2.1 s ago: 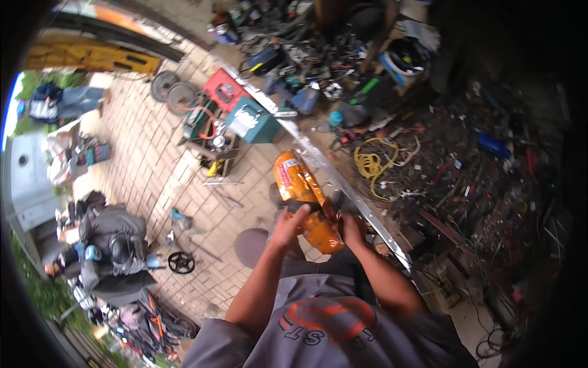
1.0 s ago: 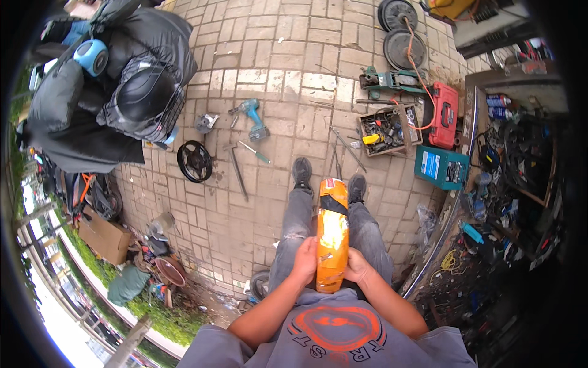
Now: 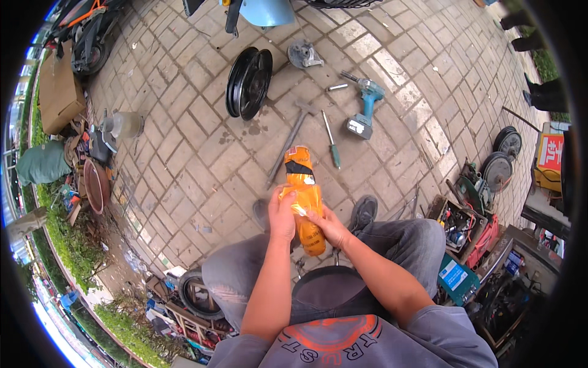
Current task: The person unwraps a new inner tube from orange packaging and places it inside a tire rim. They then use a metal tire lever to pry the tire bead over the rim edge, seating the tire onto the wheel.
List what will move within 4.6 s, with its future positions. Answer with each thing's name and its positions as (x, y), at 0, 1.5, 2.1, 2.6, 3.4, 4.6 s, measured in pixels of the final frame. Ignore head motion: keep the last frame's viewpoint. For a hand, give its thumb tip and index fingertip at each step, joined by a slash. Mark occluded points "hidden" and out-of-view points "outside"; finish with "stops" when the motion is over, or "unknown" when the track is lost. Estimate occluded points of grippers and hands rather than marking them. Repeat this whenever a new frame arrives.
new black scooter tire: (304, 200) (306, 196) (291, 227) (321, 197) (319, 215) (317, 207)
orange foil wrapping strip: (304, 200) (306, 196) (293, 227) (321, 199) (323, 217) (325, 200)
left hand: (290, 193)/(291, 184) (290, 180)/(304, 179) (300, 204)/(303, 189) (309, 190)/(310, 184) (314, 207)/(320, 205) (310, 175)/(313, 161)
right hand: (309, 211)/(303, 205) (308, 203)/(307, 193) (322, 220)/(310, 215) (314, 206)/(309, 194) (335, 223)/(333, 213) (333, 205)/(332, 180)

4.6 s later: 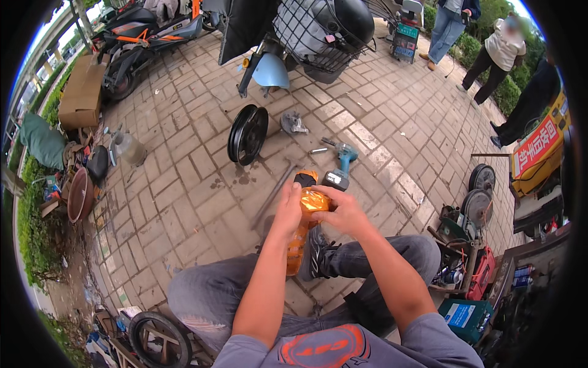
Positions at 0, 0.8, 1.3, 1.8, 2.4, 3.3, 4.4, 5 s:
orange foil wrapping strip: (307, 213) (303, 218) (306, 236) (304, 224) (291, 225) (311, 225) (302, 224) (312, 215)
left hand: (294, 184)/(297, 182) (290, 188)/(291, 188) (294, 211)/(289, 220) (305, 196)/(308, 199) (286, 195)/(285, 196) (297, 204)/(315, 213) (283, 189)/(274, 196) (299, 195)/(305, 208)
right hand: (315, 215)/(314, 190) (306, 226)/(307, 196) (307, 232)/(305, 220) (311, 228)/(305, 192) (319, 236)/(318, 200) (309, 224)/(309, 210) (329, 226)/(332, 195) (336, 201)/(342, 179)

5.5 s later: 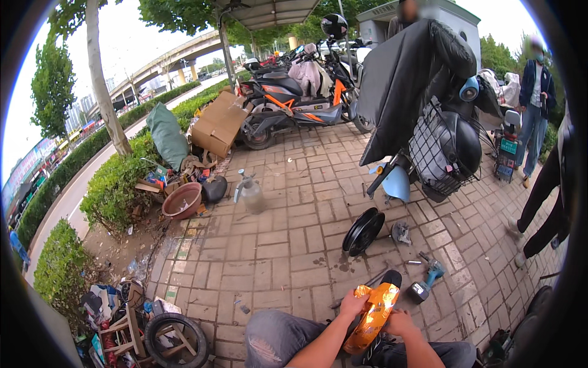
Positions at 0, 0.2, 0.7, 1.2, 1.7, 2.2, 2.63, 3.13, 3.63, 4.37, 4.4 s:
orange foil wrapping strip: (372, 315) (382, 305) (371, 317) (393, 303) (373, 314) (379, 274) (396, 301) (375, 311) (397, 307) (390, 296) (395, 295)
left hand: (364, 296)/(356, 293) (399, 285)/(398, 277) (369, 303)/(368, 307) (402, 277)/(386, 274) (367, 297)/(362, 308) (379, 271)/(372, 257) (386, 287)/(381, 276) (366, 293)/(359, 291) (378, 281)/(377, 278) (393, 277)/(384, 271) (393, 276)/(380, 269)
right hand: (382, 329)/(384, 312) (382, 310)/(398, 282) (360, 327)/(365, 312) (392, 312)/(409, 284) (375, 318)/(386, 307) (389, 297)/(405, 266) (406, 306)/(416, 287) (385, 311)/(391, 298) (404, 311)/(417, 295) (388, 304)/(403, 279) (391, 302)/(406, 280)

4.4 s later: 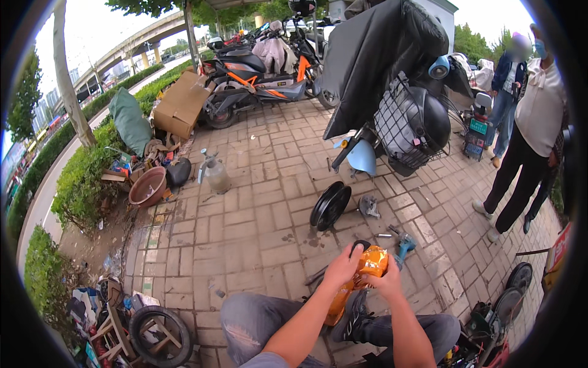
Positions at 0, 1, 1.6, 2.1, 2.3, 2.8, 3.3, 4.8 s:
new black scooter tire: (344, 287) (353, 290) (349, 289) (350, 291) (349, 288) (355, 289) (349, 292) (365, 293)
orange foil wrapping strip: (367, 270) (354, 292) (350, 291) (366, 263) (364, 284) (355, 293) (365, 271) (361, 303)
left hand: (362, 251)/(349, 244) (351, 289)/(351, 284) (352, 284)/(349, 283) (365, 262)/(366, 250) (363, 265)/(364, 253) (353, 275)/(353, 275) (366, 246)/(358, 240) (351, 265)/(342, 271)
right hand: (363, 277)/(377, 254) (354, 292)/(349, 290) (347, 295)/(346, 287) (362, 273)/(375, 242) (385, 280)/(390, 263) (353, 289)/(352, 283) (367, 272)/(377, 246) (368, 299)/(372, 286)

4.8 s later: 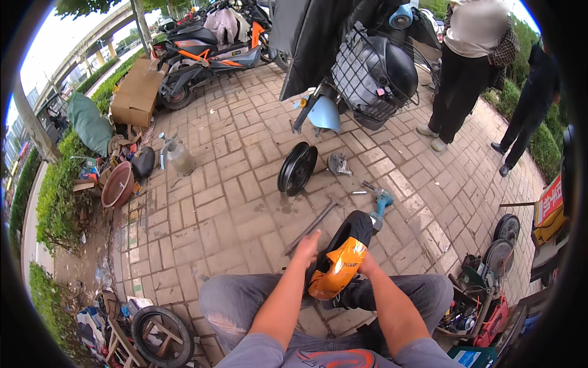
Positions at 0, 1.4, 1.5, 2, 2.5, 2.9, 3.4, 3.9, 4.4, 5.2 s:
new black scooter tire: (341, 257) (331, 261) (325, 261) (324, 260) (316, 259) (308, 251) (316, 254) (321, 254) stops
orange foil wrapping strip: (338, 268) (331, 267) (324, 269) (340, 244) (313, 273) (324, 249) (341, 243) (320, 261) (334, 236) (309, 241)
left hand: (319, 230)/(312, 238) (321, 240)/(316, 251) (321, 245)/(329, 257) (342, 219)/(347, 226) (306, 249)/(312, 252) (328, 223)/(327, 227) (320, 234)/(322, 243) (305, 241)/(310, 244) (309, 214)/(321, 219) (300, 221)/(298, 218)
right hand: (344, 262)/(346, 248) (329, 263)/(331, 250) (323, 262)/(323, 254) (336, 257)/(350, 220) (310, 273)/(310, 261) (323, 260)/(337, 217) (344, 244)/(354, 215) (321, 271)/(322, 257) (339, 245)/(345, 212) (348, 248)/(357, 222)

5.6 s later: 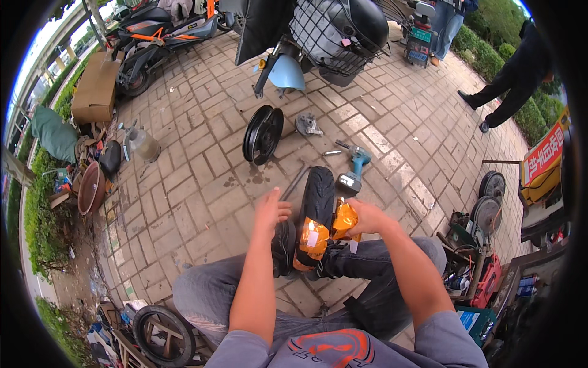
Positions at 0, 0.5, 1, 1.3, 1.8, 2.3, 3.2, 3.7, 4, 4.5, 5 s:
new black scooter tire: (314, 219) (310, 216) (309, 223) (297, 222) (306, 209) (311, 249) stops
orange foil wrapping strip: (335, 228) (293, 226) (324, 198) (340, 205) (305, 222) (321, 192) (286, 183) (295, 190) (308, 193) (270, 209) (292, 210)
left hand: (276, 187)/(277, 192) (273, 202)/(265, 202) (283, 185)/(273, 188) (291, 189)/(301, 202) (296, 214)/(298, 214) (320, 181)/(304, 170) (282, 179)/(267, 171) (266, 183)/(249, 170) (301, 207)/(281, 180) (258, 202)/(255, 187) (268, 208)/(287, 194)
right hand: (349, 234)/(344, 204) (327, 243)/(326, 218) (322, 210)/(327, 184) (346, 221)/(343, 189) (304, 229)/(305, 210) (332, 208)/(327, 179) (303, 196)/(301, 193) (358, 225)/(362, 204) (306, 230)/(326, 179) (317, 249)/(313, 221) (283, 244)/(316, 177)

